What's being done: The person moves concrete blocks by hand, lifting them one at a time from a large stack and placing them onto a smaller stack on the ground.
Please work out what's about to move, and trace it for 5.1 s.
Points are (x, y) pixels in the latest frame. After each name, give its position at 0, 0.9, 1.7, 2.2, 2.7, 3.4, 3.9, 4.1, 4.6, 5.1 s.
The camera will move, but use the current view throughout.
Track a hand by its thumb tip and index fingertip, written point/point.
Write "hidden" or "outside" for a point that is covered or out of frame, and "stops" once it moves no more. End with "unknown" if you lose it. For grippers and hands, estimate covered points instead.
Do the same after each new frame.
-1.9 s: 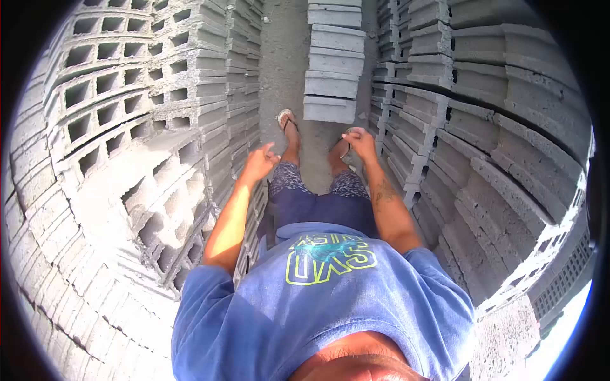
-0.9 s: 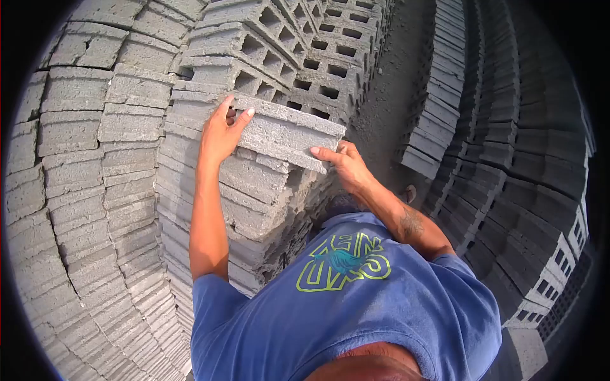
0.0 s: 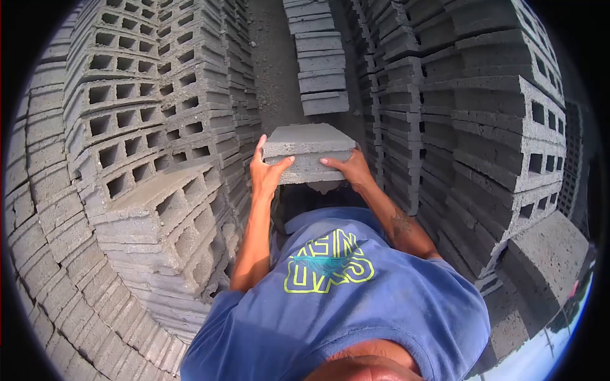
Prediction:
grey hollow concrete block: (307, 152) (330, 129) stops
grey hollow concrete block: (157, 202) (157, 202) (157, 202) (163, 200) (264, 206) (331, 153) stops
grey hollow concrete block: hidden hidden (167, 232) (167, 232) (167, 232) (167, 232) (167, 232) (167, 232) (161, 232) (224, 225)
left hand: (293, 159)/(268, 136) (319, 127)/(302, 120) (127, 242)/(114, 233) (111, 231)/(101, 225) (244, 238)/(211, 212) (321, 154)/(298, 142) (311, 176)/(297, 161) (260, 226)/(250, 210) (119, 271)/(112, 266) (198, 265)/(166, 243)
right hand: (323, 161)/(329, 147) (336, 124)/(351, 121) (195, 211)/(195, 201) (166, 223)/(172, 216) (291, 228)/(291, 205) (338, 155)/(345, 151) (336, 158)/(351, 145) (296, 190)/(302, 179) (168, 264)/(182, 257) (239, 254)/(234, 237)

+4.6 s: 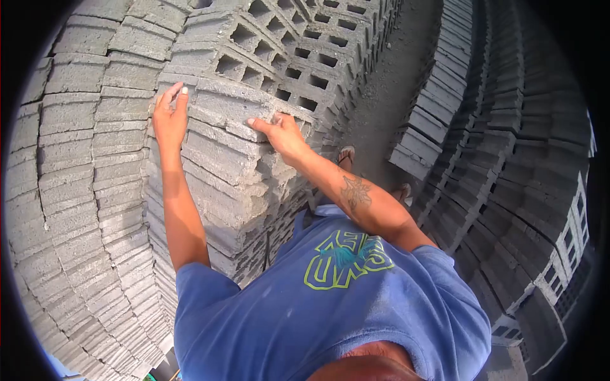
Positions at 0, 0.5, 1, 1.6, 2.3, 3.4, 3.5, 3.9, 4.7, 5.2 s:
grey hollow concrete block: (238, 110) (319, 142) (390, 197) (399, 181) stops
grey hollow concrete block: (229, 148) (229, 148) (229, 148) (229, 148) (229, 148) (346, 217) (362, 225) (389, 213) (391, 197) (391, 197)
grey hollow concrete block: hidden hidden hidden hidden (273, 211) (273, 211) (273, 211) (273, 211) (273, 211) (210, 219)
left hand: (183, 90)/(178, 82) (302, 140)/(283, 97) (386, 199)/(379, 167) (397, 176)/(382, 154) (234, 165)/(227, 150) (342, 238)/(338, 196) (354, 243)/(347, 202) (385, 211)/(377, 190) (341, 234)/(339, 218) (177, 226)/(165, 210)
right hand: (249, 125)/(267, 131) (344, 165)/(342, 151) (407, 217)/(410, 208) (409, 181)/(413, 184) (327, 189)/(326, 185) (369, 240)/(370, 224) (379, 250)/(386, 235) (400, 217)/(407, 213) (364, 213)/(368, 207) (231, 210)/(238, 201)

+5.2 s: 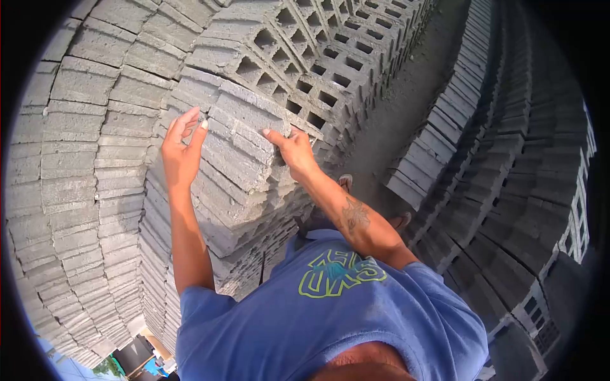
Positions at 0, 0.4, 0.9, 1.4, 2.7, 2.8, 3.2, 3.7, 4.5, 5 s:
grey hollow concrete block: (250, 119) (328, 160) (397, 225) (392, 210) (392, 204) stops
grey hollow concrete block: (238, 157) (238, 157) (238, 157) (238, 157) (245, 149) (259, 158) (332, 222) (371, 236) (380, 218) (380, 218)
left hand: (204, 125)/(195, 106) (301, 142)/(292, 106) (376, 223)/(370, 186) (389, 209)/(379, 189) (196, 192)/(188, 174) (196, 164)/(183, 145) (318, 228)/(312, 188) (368, 232)/(362, 208) (345, 250)/(346, 234) (204, 252)/(182, 232)
right hand: (265, 133)/(271, 133) (345, 180)/(342, 168) (394, 238)/(398, 232) (394, 218)/(399, 220) (251, 172)/(262, 177) (269, 185)/(274, 182) (346, 241)/(350, 228) (377, 244)/(384, 237) (383, 233)/(394, 231) (233, 219)/(249, 212)

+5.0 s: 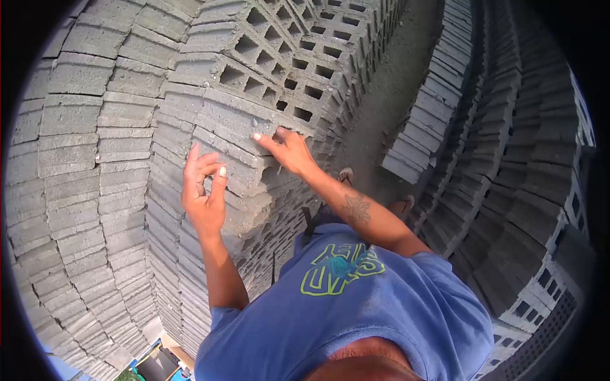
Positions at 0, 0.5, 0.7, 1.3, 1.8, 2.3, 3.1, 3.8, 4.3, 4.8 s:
grey hollow concrete block: (246, 124) (308, 134) (345, 166) (389, 202) (392, 185) stops
grey hollow concrete block: (236, 162) (236, 162) (236, 162) (236, 162) (236, 162) (236, 162) (300, 180) (376, 217) (381, 202) (381, 201)
left hand: (224, 169)/(197, 145) (279, 125)/(263, 89) (335, 163)/(322, 116) (384, 196)/(374, 177) (383, 183)/(370, 164) (302, 219)/(297, 202) (274, 187)/(259, 148) (372, 214)/(363, 191) (369, 197)/(361, 174) (312, 265)/(307, 244)
right hand: (257, 141)/(272, 141) (332, 153)/(330, 145) (365, 180)/(364, 169) (399, 205)/(403, 205) (401, 188)/(405, 191) (305, 195)/(307, 185) (314, 205)/(313, 193) (387, 223)/(390, 220) (388, 205)/(401, 205) (282, 226)/(287, 212)

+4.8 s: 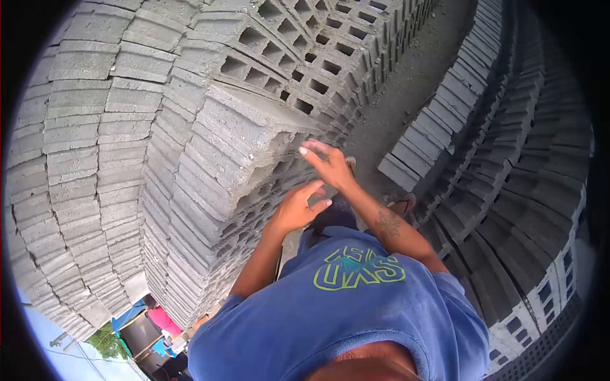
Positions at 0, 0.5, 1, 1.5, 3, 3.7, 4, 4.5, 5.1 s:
grey hollow concrete block: (253, 124) (259, 122) (334, 178) (376, 201) (387, 190) stops
grey hollow concrete block: (234, 157) (234, 157) (234, 157) (234, 157) (259, 163) (354, 230) (363, 217) (368, 206) (342, 237)
left hand: (329, 206)/(326, 182) (215, 109)/(197, 89) (321, 186)/(309, 141) (375, 198)/(369, 176) (210, 155)/(196, 130) (345, 232)/(341, 202) (358, 215)/(353, 194) (350, 202)/(349, 186) (296, 242)/(296, 226)
right hand: (302, 153)/(307, 145) (254, 144)/(275, 150) (349, 205)/(354, 192) (388, 210)/(393, 207) (263, 193)/(273, 183) (361, 242)/(368, 238) (370, 222)/(374, 224) (371, 219)/(382, 219) (357, 224)/(367, 218)

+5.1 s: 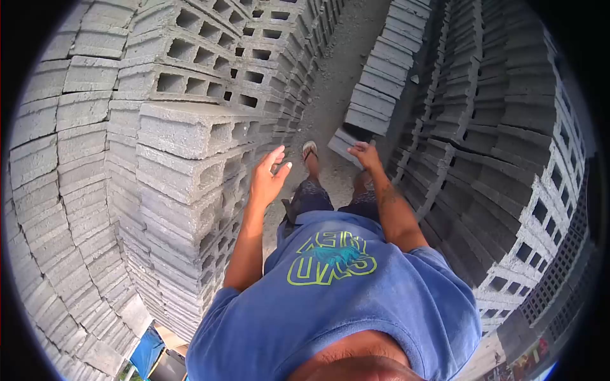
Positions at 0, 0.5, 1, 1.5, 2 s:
grey hollow concrete block: (195, 129) (195, 119) (217, 118) (214, 127) (241, 139)
left hand: (290, 166)/(285, 147) (140, 129)/(131, 121) (176, 115)/(160, 96) (188, 124)/(176, 102) (231, 143)/(216, 110)
right hand: (349, 151)/(357, 145) (189, 142)/(206, 142) (227, 139)/(229, 127) (241, 153)/(241, 140) (277, 167)/(277, 149)

